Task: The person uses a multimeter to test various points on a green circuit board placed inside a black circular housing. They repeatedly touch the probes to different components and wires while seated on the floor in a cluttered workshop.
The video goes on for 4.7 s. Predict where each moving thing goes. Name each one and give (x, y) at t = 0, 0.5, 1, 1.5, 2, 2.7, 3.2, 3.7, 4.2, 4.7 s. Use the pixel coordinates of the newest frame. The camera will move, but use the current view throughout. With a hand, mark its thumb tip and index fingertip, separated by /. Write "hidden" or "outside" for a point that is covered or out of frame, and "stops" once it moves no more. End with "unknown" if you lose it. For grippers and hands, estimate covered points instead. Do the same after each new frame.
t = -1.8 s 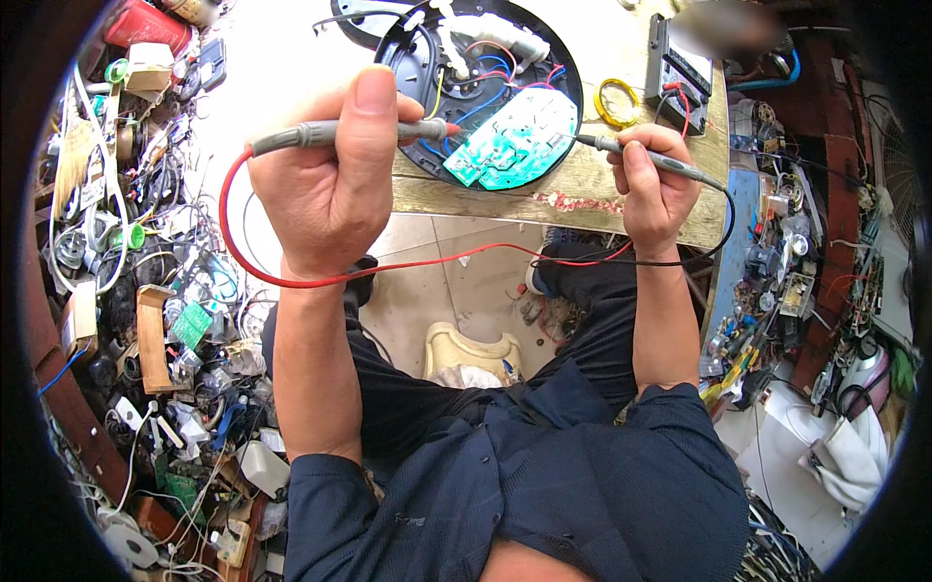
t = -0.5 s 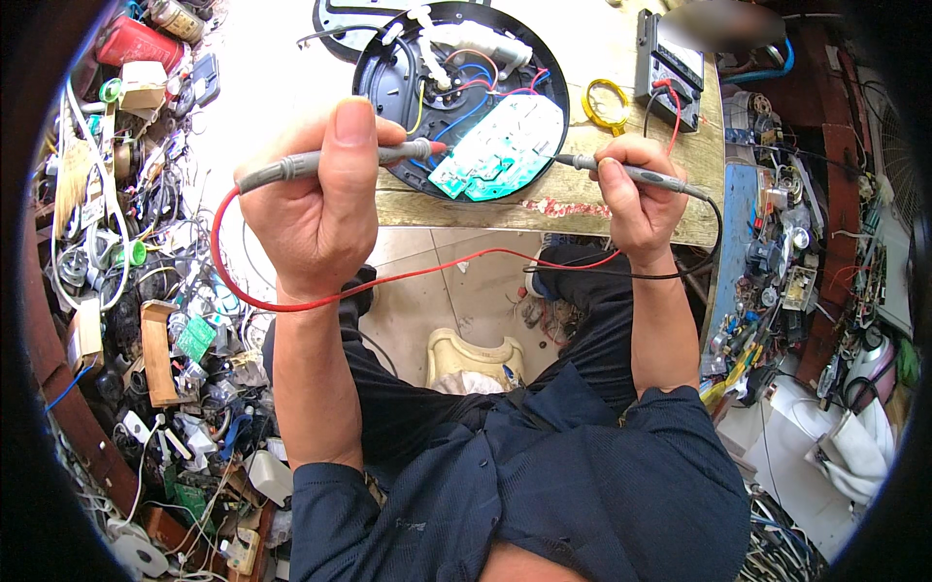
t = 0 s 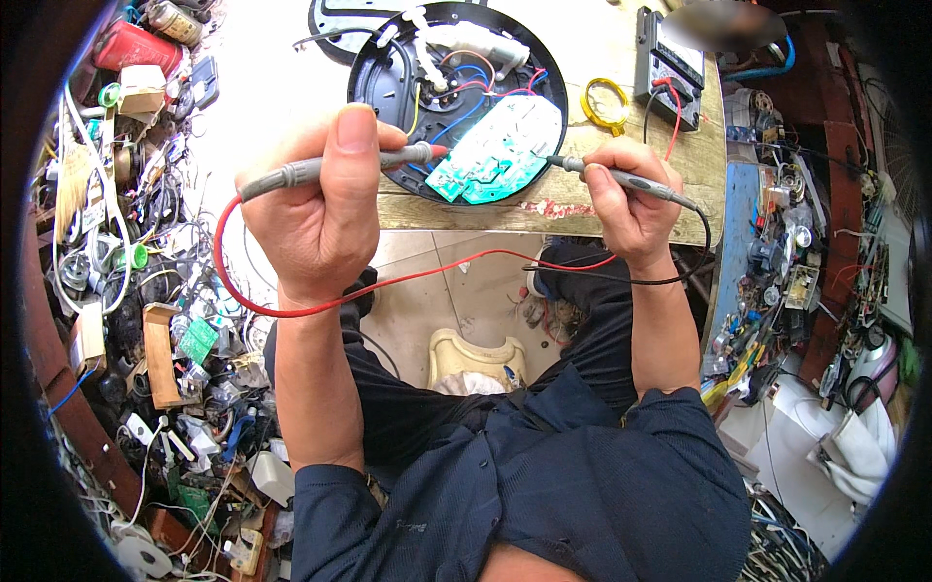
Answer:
gray multimeter probe with red tip and red lead: (317, 169) (320, 169) (339, 161) (368, 140) (367, 133) (378, 129) (419, 118) (406, 106) (423, 117) (427, 115)
gray multimeter probe with black tip and black lead: (623, 178) (708, 253) (797, 371) (682, 185) (640, 183) (627, 190) (621, 176) (618, 189) (609, 192) (601, 191)
left hand: (343, 113)/(395, 137) (347, 111)/(399, 136) (381, 108)/(407, 135) (415, 88)/(436, 117) (421, 85)/(434, 108) (428, 88)/(435, 114) (465, 113)/(455, 99) (446, 111)/(441, 81) (460, 127)/(449, 97) (466, 116)/(454, 101)
right hand: (594, 167)/(593, 160) (734, 201)/(709, 148) (780, 460)/(804, 399) (677, 206)/(681, 163) (623, 179)/(623, 162) (598, 179)/(605, 168) (594, 173)/(603, 149) (585, 179)/(598, 165) (575, 179)/(585, 170) (566, 179)/(579, 168)

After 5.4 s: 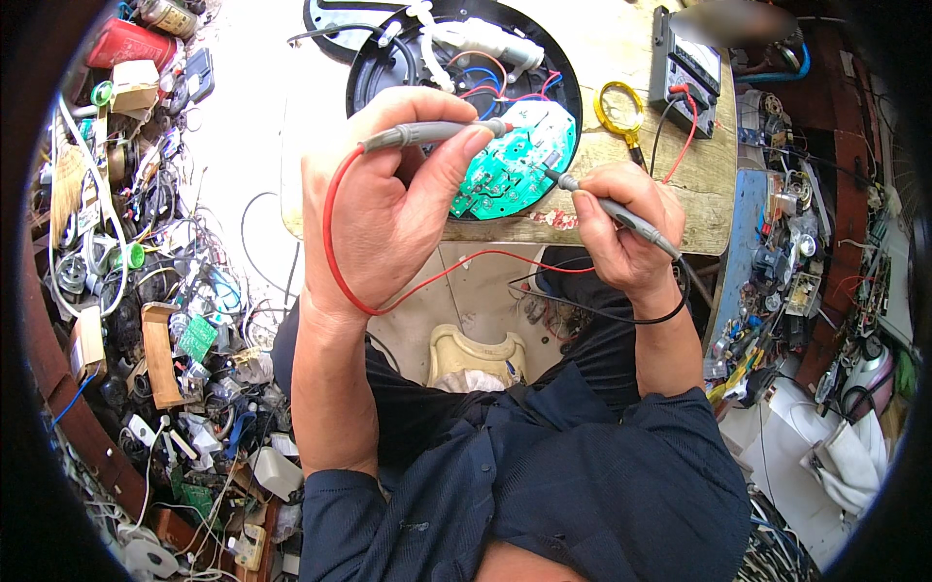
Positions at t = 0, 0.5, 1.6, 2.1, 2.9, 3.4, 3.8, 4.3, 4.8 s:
gray multimeter probe with red tip and red lead: (435, 131) (437, 132) (447, 140) (465, 145) (478, 142) (479, 142) (479, 142) (483, 146) (488, 127)
gray multimeter probe with black tip and black lead: (613, 210) (610, 213) (607, 216) (606, 220) (602, 225) (600, 224) (598, 225) (598, 230) (595, 236)
left hand: (472, 143)/(462, 113) (473, 144)/(461, 117) (485, 143)/(475, 130) (499, 155)/(487, 147) (511, 152)/(496, 144) (512, 154)/(498, 140) (510, 153)/(496, 140) (511, 154)/(498, 143) (521, 141)/(502, 132)
right hand: (576, 195)/(593, 187) (572, 196)/(587, 187) (572, 199)/(582, 192) (566, 201)/(578, 195) (566, 200)/(576, 192) (564, 203)/(575, 194) (562, 204)/(573, 195) (562, 208)/(571, 198) (562, 212)/(571, 200)

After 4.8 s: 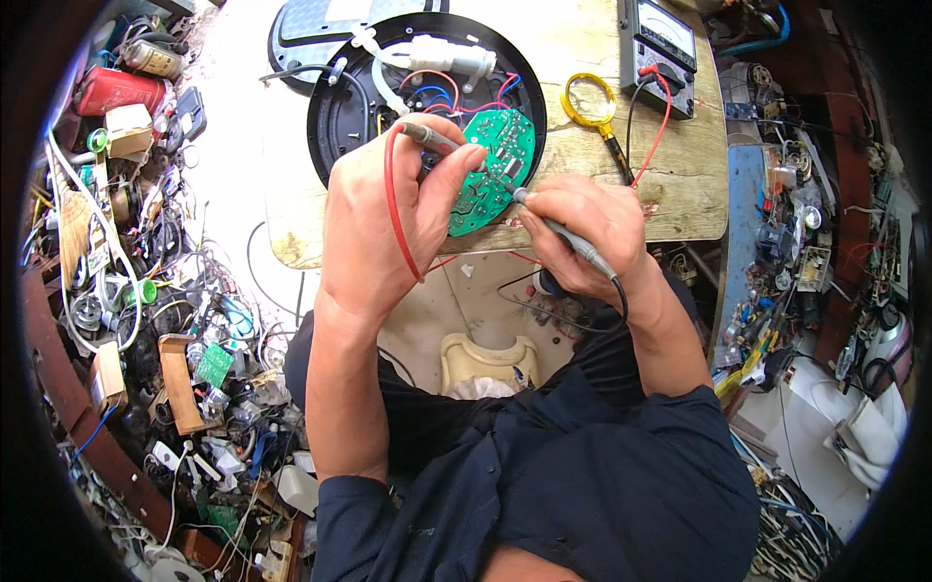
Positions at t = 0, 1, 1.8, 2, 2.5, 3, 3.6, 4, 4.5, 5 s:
gray multimeter probe with red tip and red lead: (438, 143) (438, 136) (443, 136) (438, 132) (441, 134) (477, 161) (248, 140) (233, 141) (214, 144) (223, 137)
gray multimeter probe with black tip and black lead: (566, 236) (568, 248) (573, 244) (573, 244) (576, 240) (560, 248) (690, 200) (670, 195) (649, 183) (642, 185)
left hand: (472, 152)/(454, 145) (470, 148)/(452, 146) (475, 146)/(456, 143) (471, 144)/(455, 141) (473, 148)/(454, 147) (495, 168)/(483, 165) (211, 161)/(226, 125) (195, 160)/(221, 121) (178, 154)/(207, 116) (189, 152)/(212, 122)
right hand: (531, 216)/(535, 203) (542, 230)/(535, 213) (543, 225)/(535, 209) (544, 225)/(537, 212) (547, 223)/(538, 210) (544, 237)/(533, 222) (660, 181)/(674, 166) (640, 174)/(662, 160) (621, 168)/(639, 153) (614, 170)/(633, 157)

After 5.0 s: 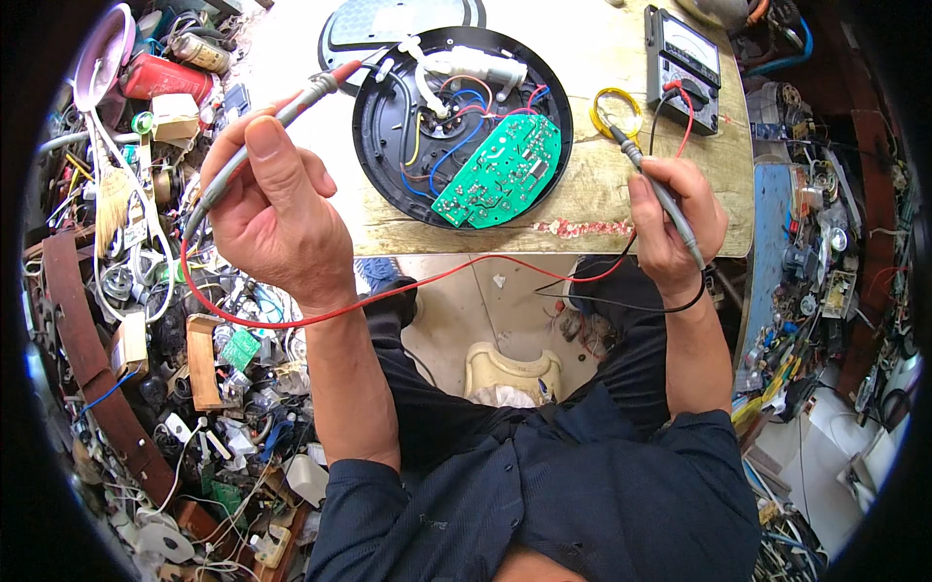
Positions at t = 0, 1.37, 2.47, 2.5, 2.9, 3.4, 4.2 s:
gray multimeter probe with red tip and red lead: (281, 119) (292, 119) (301, 119) (303, 120) (296, 124) (297, 122) (288, 133)
gray multimeter probe with black tip and black lead: (660, 192) (647, 196) (649, 202) (648, 203) (648, 223) (620, 236) (619, 225)
left hand: (252, 126)/(272, 106) (266, 121)/(287, 103) (273, 122)/(296, 98) (272, 123)/(296, 98) (263, 123)/(290, 99) (266, 124)/(290, 99) (258, 131)/(280, 105)
right hand: (635, 178)/(651, 164) (620, 184)/(638, 166) (620, 190)/(638, 173) (620, 191)/(638, 173) (615, 208)/(632, 195) (590, 224)/(599, 218) (587, 214)/(592, 205)

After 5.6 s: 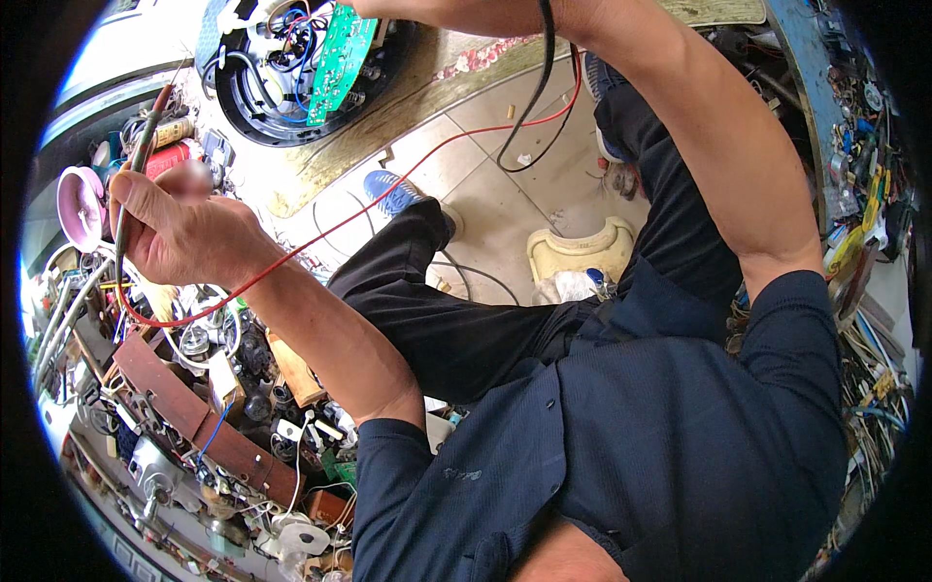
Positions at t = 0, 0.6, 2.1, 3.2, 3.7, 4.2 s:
gray multimeter probe with red tip and red lead: (137, 167) (138, 162) (169, 153) (213, 107) (213, 107) (283, 132)
green circuit board: (342, 58) (334, 59) (302, 51) (300, 49) (304, 46) (346, 15)
left hand: (114, 179)/(153, 175) (113, 182)/(161, 181) (141, 167)/(153, 144) (201, 107)/(204, 106) (206, 105)/(198, 113) (302, 93)/(281, 89)

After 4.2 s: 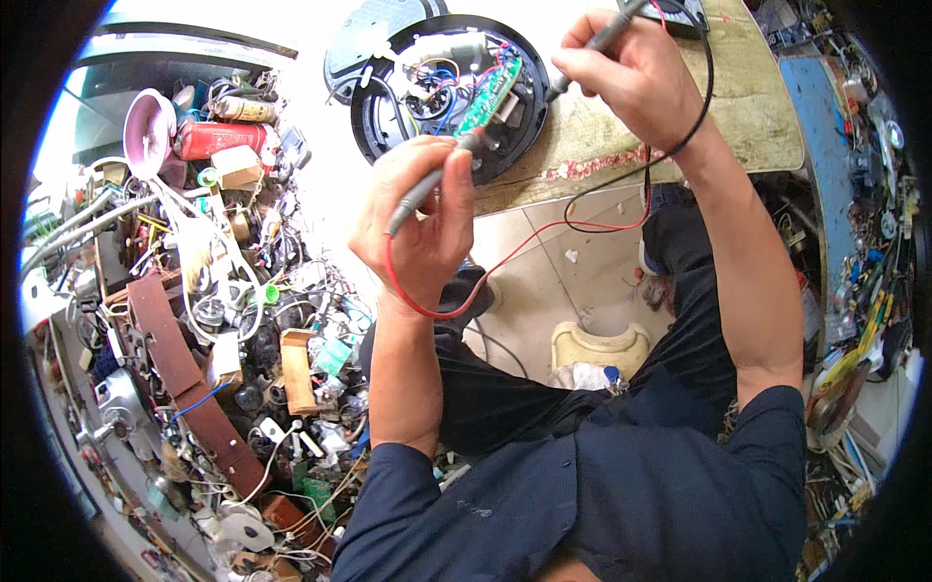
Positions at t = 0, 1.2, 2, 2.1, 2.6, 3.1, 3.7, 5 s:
gray multimeter probe with red tip and red lead: (433, 179) (297, 159) (305, 148) (305, 149) (309, 145) (310, 145) (310, 147) (304, 148)
gray multimeter probe with black tip and black lead: (599, 42) (618, 130) (606, 137) (607, 138) (607, 138) (611, 133) (604, 136) (581, 158)
green circuit board: (491, 96) (486, 129) stops
left hand: (458, 155)/(443, 144) (258, 170)/(290, 146) (275, 154)/(297, 137) (273, 155)/(298, 134) (278, 149)/(301, 131) (284, 146)/(301, 135) (276, 155)/(299, 134) (270, 155)/(304, 131)
right hand: (559, 59)/(565, 61) (584, 127)/(589, 119) (574, 134)/(577, 130) (574, 134)/(577, 131) (574, 136)/(580, 132) (577, 130)/(583, 126) (572, 133)/(576, 129) (550, 159)/(548, 145)

